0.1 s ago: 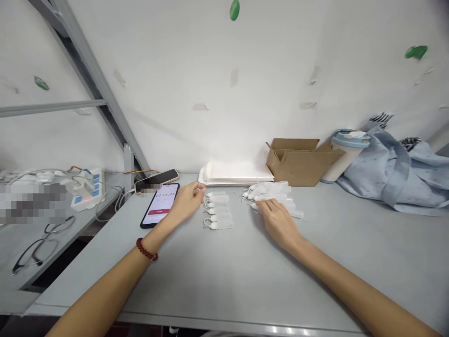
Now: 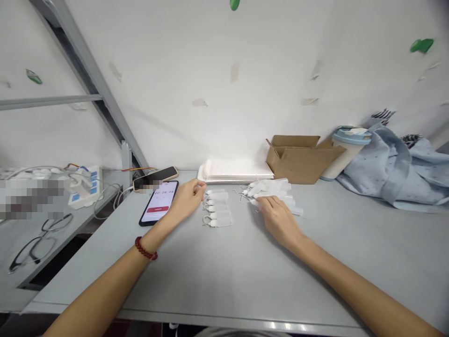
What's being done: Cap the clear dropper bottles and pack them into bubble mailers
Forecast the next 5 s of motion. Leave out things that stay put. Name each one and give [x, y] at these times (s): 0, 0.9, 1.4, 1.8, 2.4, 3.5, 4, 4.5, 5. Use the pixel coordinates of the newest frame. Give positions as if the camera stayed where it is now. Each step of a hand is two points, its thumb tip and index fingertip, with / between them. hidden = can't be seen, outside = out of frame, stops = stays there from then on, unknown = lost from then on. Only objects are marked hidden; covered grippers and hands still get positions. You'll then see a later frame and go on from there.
clear dropper bottle: [261, 205] [258, 209] [259, 213] [258, 213] [258, 216] [257, 220] [256, 226] [220, 203] [220, 202]
left hand: [207, 188]/[208, 191] [231, 202]/[232, 204] [240, 210]/[240, 219] [239, 210]/[239, 217] [237, 213]/[238, 222] [240, 218]/[239, 232] [243, 226]/[240, 235] [212, 202]/[208, 209] [211, 202]/[207, 209]
right hand: [265, 208]/[256, 204] [260, 211]/[253, 205] [259, 215]/[252, 206] [259, 216]/[251, 209] [258, 217]/[250, 211] [258, 222]/[250, 218] [257, 227]/[249, 223] [252, 215]/[243, 202] [264, 209]/[244, 207]

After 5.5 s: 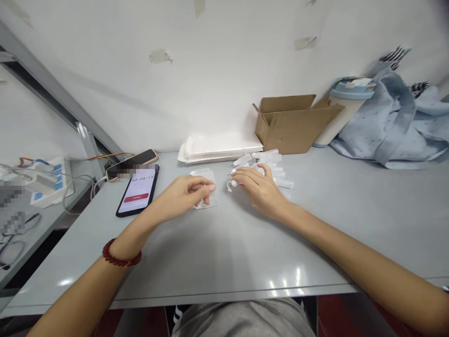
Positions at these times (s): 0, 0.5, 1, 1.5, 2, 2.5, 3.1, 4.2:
clear dropper bottle: [243, 185] [241, 185] [237, 190] [236, 191] [240, 194] [238, 200] [235, 195] [237, 196]
left hand: [216, 188]/[217, 191] [224, 196]/[220, 208] [221, 187]/[218, 202] [219, 189]/[217, 204] [226, 195]/[224, 207] [228, 195]/[225, 209] [225, 189]/[222, 202] [223, 193]/[220, 209]
right hand: [249, 184]/[232, 182] [247, 183]/[231, 184] [241, 192]/[228, 187] [241, 194]/[229, 189] [246, 199]/[228, 193] [243, 202]/[230, 196] [238, 197]/[225, 194] [238, 200]/[231, 195]

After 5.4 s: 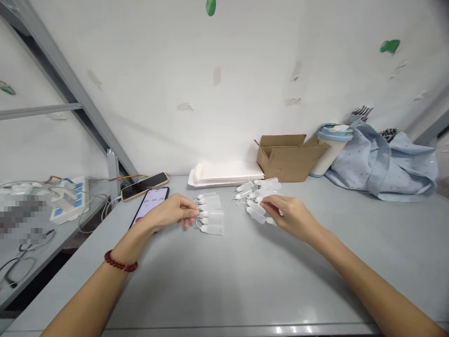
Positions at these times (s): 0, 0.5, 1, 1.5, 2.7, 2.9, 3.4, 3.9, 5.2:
clear dropper bottle: [256, 214] [256, 215] [257, 214] [256, 209] [247, 222] [248, 223] [248, 223] [247, 224] [244, 225]
left hand: [202, 214]/[197, 223] [201, 219]/[186, 228] [216, 232]/[203, 237] [223, 218]/[218, 220] [228, 215]/[226, 229] [228, 215]/[226, 229] [228, 215]/[226, 230] [228, 215]/[226, 230] [229, 223]/[226, 234]
right hand: [264, 205]/[265, 211] [262, 212]/[266, 216] [255, 220]/[263, 218] [255, 214]/[257, 213] [253, 228]/[249, 224] [253, 228]/[250, 224] [253, 229]/[250, 224] [252, 230]/[249, 225] [249, 230]/[247, 224]

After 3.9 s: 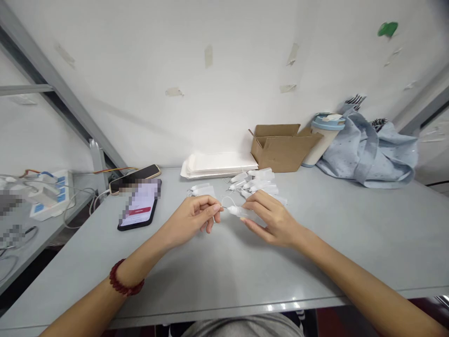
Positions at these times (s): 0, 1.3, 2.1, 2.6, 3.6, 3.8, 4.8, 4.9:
clear dropper bottle: [241, 213] [238, 214] [238, 213] [238, 210] [206, 204] [210, 209] [207, 225] [209, 229]
left hand: [222, 205]/[220, 219] [223, 212]/[220, 223] [226, 213]/[223, 226] [224, 212]/[221, 223] [195, 205]/[187, 216] [198, 210]/[190, 222] [216, 227]/[204, 231] [219, 217]/[211, 222]
right hand: [246, 219]/[243, 213] [243, 219]/[241, 213] [242, 218]/[241, 212] [245, 213]/[243, 209] [255, 195]/[251, 192] [252, 199]/[245, 195] [251, 202]/[244, 203] [250, 206]/[244, 206]

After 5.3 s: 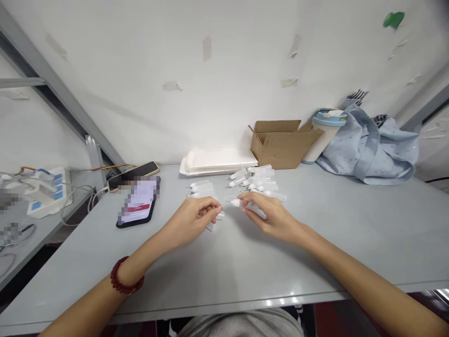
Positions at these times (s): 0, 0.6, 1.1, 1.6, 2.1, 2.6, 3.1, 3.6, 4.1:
clear dropper bottle: [244, 203] [243, 206] [242, 208] [242, 207] [241, 209] [242, 209] [240, 214] [240, 216] [239, 208]
left hand: [222, 209]/[223, 216] [222, 209]/[226, 218] [223, 208]/[229, 215] [224, 208]/[223, 221] [224, 208]/[227, 221] [225, 208]/[223, 224] [224, 215]/[224, 228] [225, 216]/[226, 230] [223, 210]/[223, 212]
right hand: [248, 210]/[244, 210] [248, 212]/[242, 215] [248, 213]/[243, 218] [249, 212]/[243, 217] [249, 213]/[243, 219] [249, 213]/[243, 219] [250, 220]/[241, 227] [254, 223]/[242, 232] [254, 216]/[242, 227]

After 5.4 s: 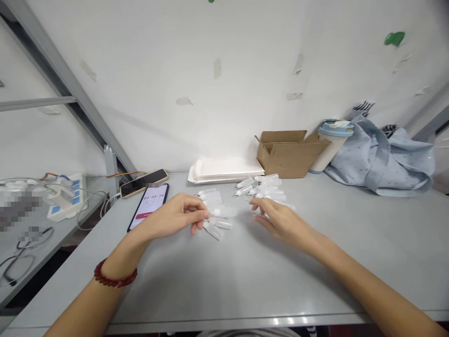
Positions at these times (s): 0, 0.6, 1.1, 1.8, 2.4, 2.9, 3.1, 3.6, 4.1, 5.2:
clear dropper bottle: hidden [280, 219] [267, 218] [260, 227] [256, 229] [257, 230] [256, 230] [256, 231] [256, 231] [252, 230]
left hand: [213, 215]/[207, 227] [207, 220]/[193, 231] [204, 216]/[195, 229] [233, 222]/[236, 229] [235, 227]/[240, 236] [236, 227]/[241, 235] [236, 227]/[241, 236] [236, 225]/[240, 234] [237, 226]/[240, 236] [239, 235]/[241, 233]
right hand: [256, 218]/[250, 208] [280, 220]/[276, 216] [264, 221]/[260, 219] [257, 230]/[251, 227] [254, 233]/[246, 231] [256, 233]/[246, 230] [256, 235]/[246, 231] [256, 234]/[245, 231] [257, 235]/[245, 231] [249, 235]/[240, 228]

